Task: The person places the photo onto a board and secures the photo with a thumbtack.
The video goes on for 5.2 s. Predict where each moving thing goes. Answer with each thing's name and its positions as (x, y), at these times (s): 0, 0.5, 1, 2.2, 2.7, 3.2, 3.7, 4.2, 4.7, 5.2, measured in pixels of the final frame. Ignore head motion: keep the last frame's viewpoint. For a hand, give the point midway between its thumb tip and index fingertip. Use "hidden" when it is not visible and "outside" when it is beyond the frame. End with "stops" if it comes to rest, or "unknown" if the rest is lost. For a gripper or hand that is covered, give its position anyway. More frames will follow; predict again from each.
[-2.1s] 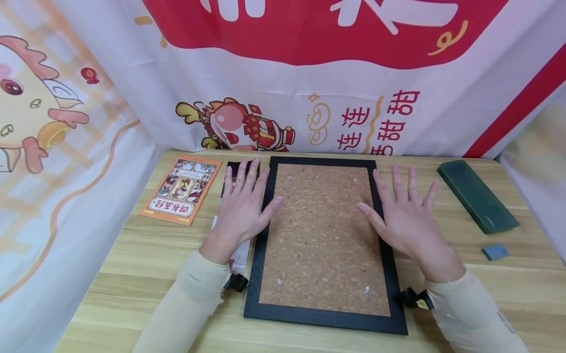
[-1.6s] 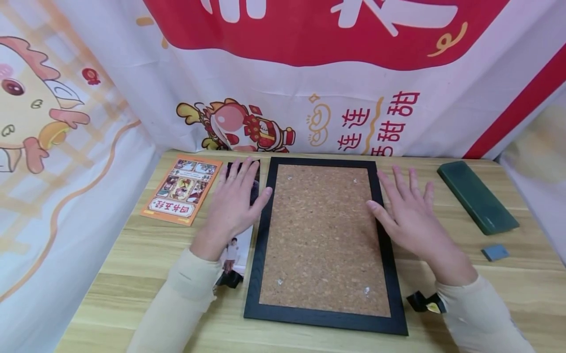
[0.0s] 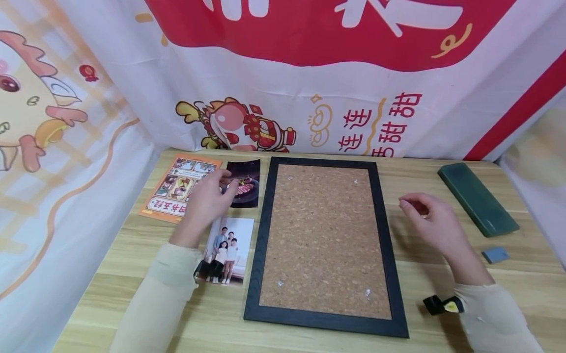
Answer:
dark photo of a steak dish: (242, 184) (242, 184) (242, 184) (243, 184) (241, 182) (238, 183) (237, 185) (244, 183) (253, 184) (263, 185)
small metal thumbtack: hidden (414, 224) (414, 224) (413, 225) (412, 223) (413, 224) (414, 224) (412, 220) (408, 215) (396, 214)
left hand: (230, 177) (225, 179) (223, 182) (225, 185) (224, 181) (220, 177) (218, 177) (225, 174) (234, 176) (245, 180)
right hand: (396, 200) (405, 210) (411, 217) (409, 222) (409, 222) (410, 222) (411, 221) (408, 219) (403, 214) (392, 214)

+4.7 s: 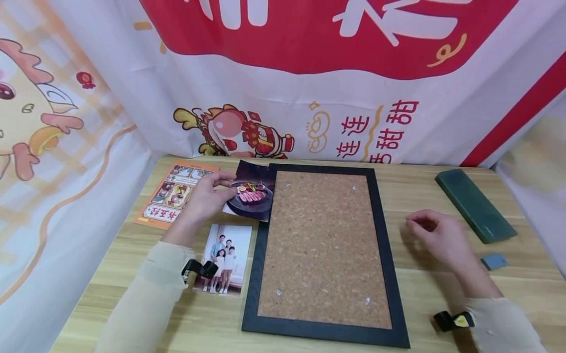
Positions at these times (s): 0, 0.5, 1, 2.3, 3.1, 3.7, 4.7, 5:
dark photo of a steak dish: (251, 191) (262, 193) (274, 194) (311, 199) (319, 200) stops
small metal thumbtack: (407, 221) (394, 220) (388, 216) (360, 205) (348, 190) (331, 176) (320, 175) (319, 175)
left hand: (232, 182) (243, 187) (254, 188) (292, 194) (301, 196) stops
right hand: (402, 220) (391, 220) (382, 216) (356, 207) (344, 193) (327, 178) (317, 174) (316, 175)

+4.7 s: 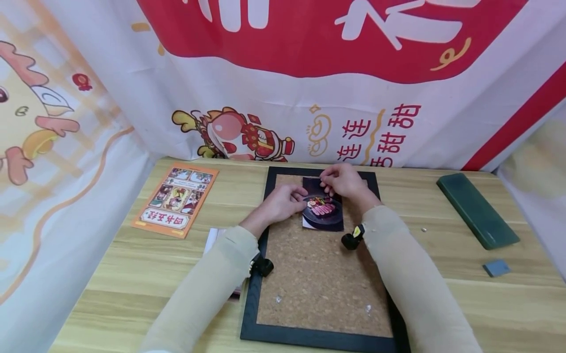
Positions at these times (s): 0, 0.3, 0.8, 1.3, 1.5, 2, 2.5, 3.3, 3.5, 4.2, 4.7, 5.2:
left hand: (303, 199) (303, 200) (303, 200) (303, 199) (303, 199) (303, 199) (303, 199) (303, 200) (303, 200) (291, 196) (275, 197) (261, 204)
right hand: (318, 177) (316, 178) (316, 179) (316, 179) (317, 179) (317, 181) (318, 180) (325, 184) (327, 184) (341, 191) (363, 195) (379, 205)

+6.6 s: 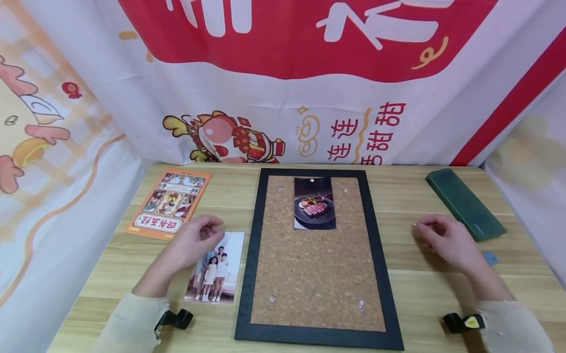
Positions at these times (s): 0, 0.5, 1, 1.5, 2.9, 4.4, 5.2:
family portrait photo: (215, 267) (215, 267) (215, 266) (215, 266) (210, 264) (240, 256) (279, 262)
small metal thumbtack: (415, 226) (415, 226) (413, 226) (413, 226) (410, 220) (403, 216) (386, 216)
left hand: (220, 228) (211, 235) (207, 237) (206, 237) (196, 242) (218, 231) (256, 237)
right hand: (410, 224) (412, 225) (411, 221) (409, 222) (406, 218) (400, 215) (382, 214)

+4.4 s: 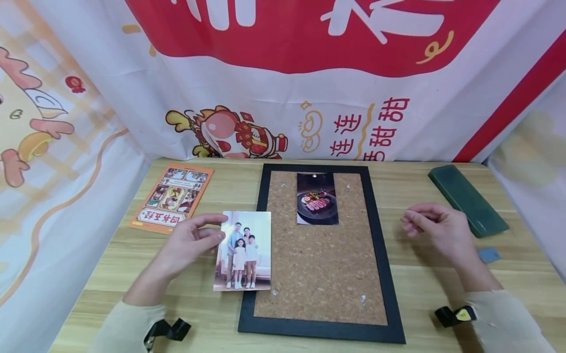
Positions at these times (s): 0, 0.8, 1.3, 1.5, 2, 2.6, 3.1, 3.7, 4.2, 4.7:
family portrait photo: (243, 251) (282, 257) (297, 259) (301, 261) (311, 263) (317, 265) stops
small metal thumbtack: (406, 212) (389, 212) (372, 214) (368, 215) (359, 217) (344, 219) (328, 224) (320, 229) (314, 230) (314, 229)
left hand: (221, 226) (259, 233) (274, 236) (278, 237) (286, 239) (294, 240) (297, 242) stops
right hand: (403, 211) (385, 210) (370, 215) (365, 216) (354, 218) (339, 221) (325, 227) (316, 230) (311, 231) (311, 230)

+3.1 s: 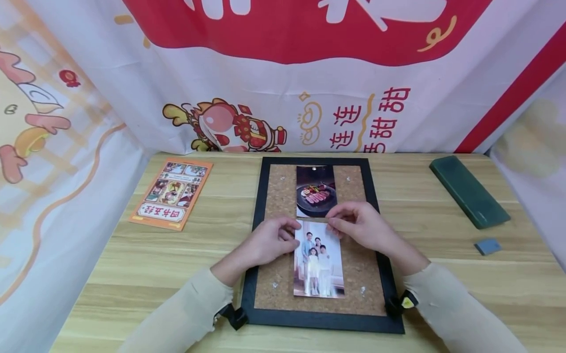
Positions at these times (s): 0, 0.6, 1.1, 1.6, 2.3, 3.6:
small metal thumbtack: (327, 218) (319, 223) stops
right hand: (324, 220) (316, 224) stops

